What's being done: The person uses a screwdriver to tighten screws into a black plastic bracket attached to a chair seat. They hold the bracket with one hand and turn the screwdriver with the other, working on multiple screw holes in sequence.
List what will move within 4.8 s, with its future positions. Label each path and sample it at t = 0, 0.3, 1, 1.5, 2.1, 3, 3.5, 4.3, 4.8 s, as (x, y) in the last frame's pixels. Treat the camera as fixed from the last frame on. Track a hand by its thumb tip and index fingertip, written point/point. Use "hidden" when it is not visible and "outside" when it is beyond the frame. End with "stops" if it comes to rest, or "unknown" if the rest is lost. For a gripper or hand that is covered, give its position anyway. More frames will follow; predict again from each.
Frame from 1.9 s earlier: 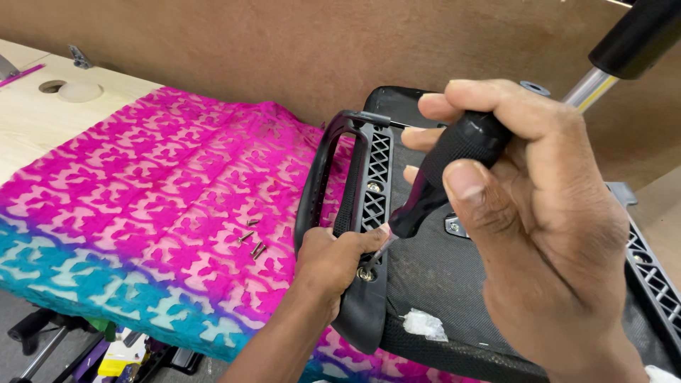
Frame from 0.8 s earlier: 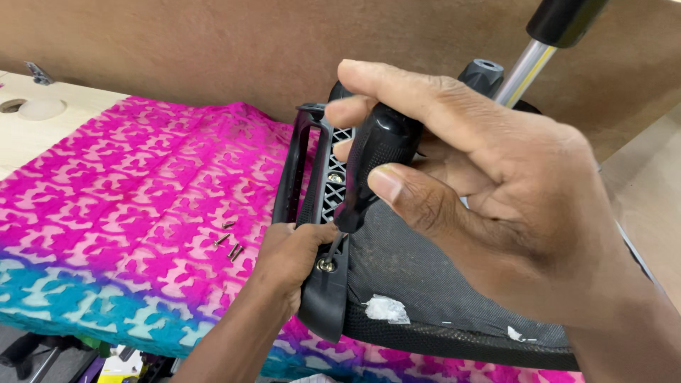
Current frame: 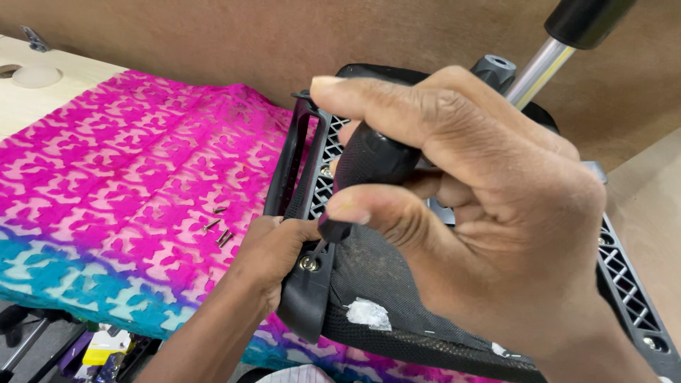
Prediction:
black-handled screwdriver: (360, 179) (351, 159) (362, 168) (350, 161) (364, 169) (360, 173) (348, 176) (367, 180) (347, 168)
left hand: (323, 232)/(328, 235) (316, 236)/(323, 233) (329, 229)/(325, 235) (331, 227)/(332, 239) (327, 220)/(329, 235) (335, 219)/(330, 240) (326, 223)/(331, 231) (336, 219)/(327, 241) (329, 220)/(327, 238)
right hand: (334, 198)/(351, 98) (318, 169)/(321, 91) (342, 189)/(330, 81) (305, 158)/(328, 82) (334, 193)/(354, 93) (355, 172)/(366, 88) (356, 161)/(364, 72) (345, 144)/(380, 83) (363, 158)/(378, 75)

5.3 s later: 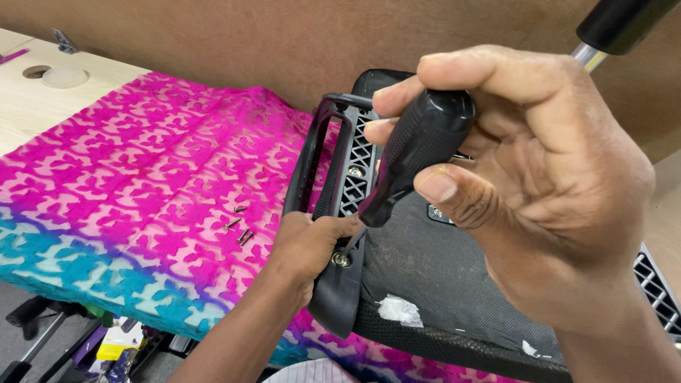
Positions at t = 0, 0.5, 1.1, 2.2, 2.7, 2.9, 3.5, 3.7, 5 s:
black-handled screwdriver: (404, 162) (412, 167) (432, 162) (406, 170) (422, 176) (402, 167) (378, 167) (388, 173) (398, 179)
left hand: (356, 224)/(360, 230) (365, 216)/(360, 235) (371, 214)/(356, 236) (361, 219)/(358, 235) (362, 224)/(356, 238) (359, 222)/(359, 231) (355, 226)/(356, 234) (357, 226)/(355, 238) (357, 233)/(353, 248)
right hand: (422, 175)/(446, 80) (441, 157)/(466, 103) (475, 142)/(506, 81) (412, 141)/(422, 61) (398, 168)/(437, 88) (416, 158)/(423, 55) (381, 167)/(377, 62) (370, 172)/(381, 85) (388, 186)/(392, 89)

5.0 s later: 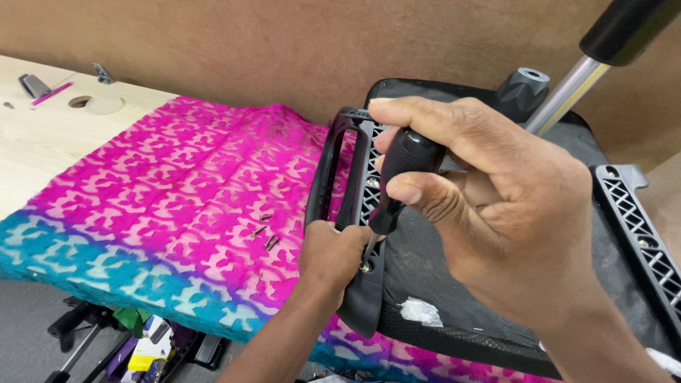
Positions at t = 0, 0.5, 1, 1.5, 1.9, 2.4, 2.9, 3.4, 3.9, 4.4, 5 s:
black-handled screwdriver: (397, 183) (411, 210) (411, 197) (405, 182) (392, 195) (407, 191) (416, 184) (418, 182) (419, 184) (412, 187) (425, 198)
left hand: (370, 235)/(367, 250) (385, 222)/(366, 241) (387, 222)/(367, 242) (368, 230)/(366, 242) (369, 227)/(368, 242) (383, 219)/(363, 243) (378, 217)/(369, 236) (376, 219)/(371, 235) (380, 217)/(372, 238) (381, 219)/(370, 240) (375, 223)/(370, 237)
right hand: (387, 189)/(387, 108) (413, 197)/(402, 103) (383, 162)/(412, 104) (422, 187)/(389, 122) (399, 209)/(377, 129) (410, 188)/(415, 108) (415, 183)/(437, 101) (412, 176)/(445, 108) (403, 173)/(444, 103) (420, 169)/(414, 104) (403, 173)/(427, 140)

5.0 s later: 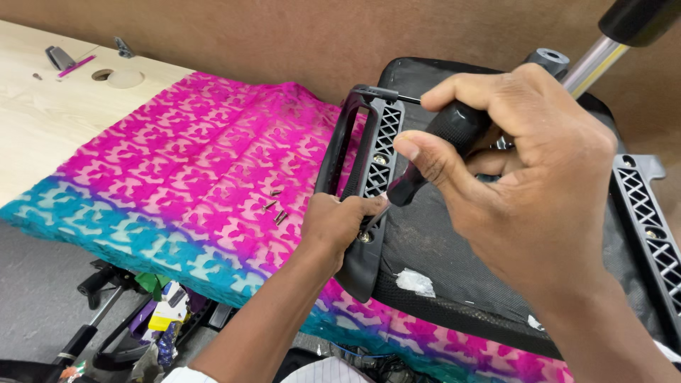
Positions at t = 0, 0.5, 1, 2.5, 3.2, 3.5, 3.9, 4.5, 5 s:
black-handled screwdriver: (426, 162) (416, 161) (412, 154) (425, 162) (417, 156) (418, 162) (414, 165) (408, 159) (428, 165)
left hand: (381, 201)/(375, 215) (380, 197)/(372, 215) (393, 199)/(367, 223) stops
right hand: (406, 135)/(432, 104) (418, 148)/(422, 74) (422, 121)/(412, 54) (406, 159)/(431, 84) (426, 130)/(423, 73) (400, 153)/(420, 83) (367, 160)/(429, 89) (353, 136)/(426, 106) (421, 152)/(433, 74)

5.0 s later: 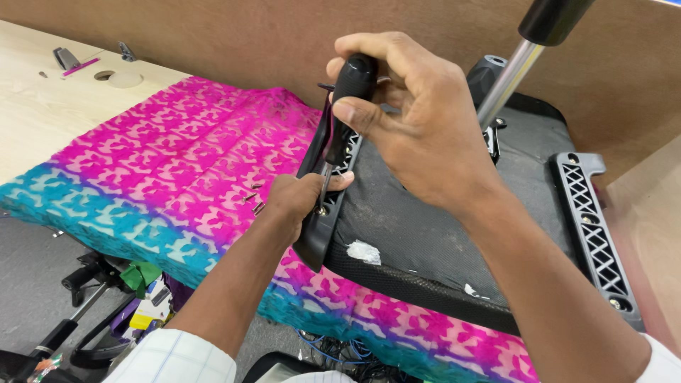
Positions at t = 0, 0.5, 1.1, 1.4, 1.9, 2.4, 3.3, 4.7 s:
black-handled screwdriver: (343, 126) (339, 130) (362, 134) (375, 137) (373, 158) (372, 160) (386, 83) (358, 78)
left hand: (350, 181)/(333, 193) (346, 185)/(334, 196) (342, 186)/(336, 207) (336, 176)/(335, 198) (271, 201)/(263, 196) (249, 207)/(237, 199) (244, 193)/(235, 203) (344, 157)/(335, 180)
right hand: (333, 111)/(344, 48) (304, 104)/(348, 72) (343, 100)/(375, 112) (368, 95)/(386, 108) (367, 120)/(379, 137) (366, 125)/(382, 138) (377, 68)/(425, 45) (330, 80)/(386, 26)

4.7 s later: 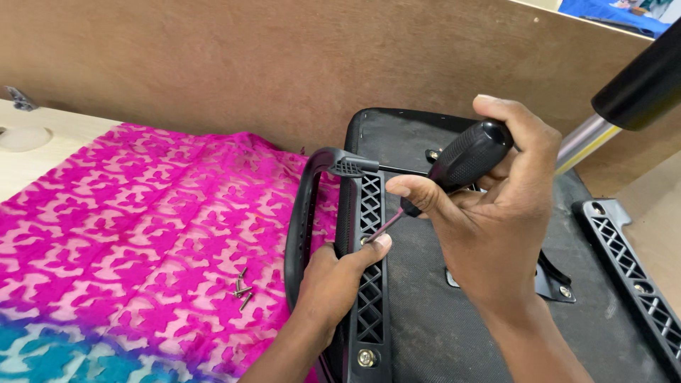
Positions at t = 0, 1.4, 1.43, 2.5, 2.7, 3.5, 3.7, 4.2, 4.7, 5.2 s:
black-handled screwdriver: (442, 179) (387, 150) (387, 150) (398, 164) (394, 168) (389, 157) (418, 177) (404, 156) (386, 159) (390, 152)
left hand: (383, 243)/(366, 264) (384, 264)/(365, 259) stops
right hand: (396, 179)/(483, 109) (361, 139)/(384, 70) (362, 139)/(384, 66) (405, 170)/(409, 88) (406, 176)/(406, 99) (374, 161)/(394, 83) (378, 141)/(424, 102) (410, 132)/(399, 71) (389, 114)/(387, 71) (390, 113)/(397, 60)

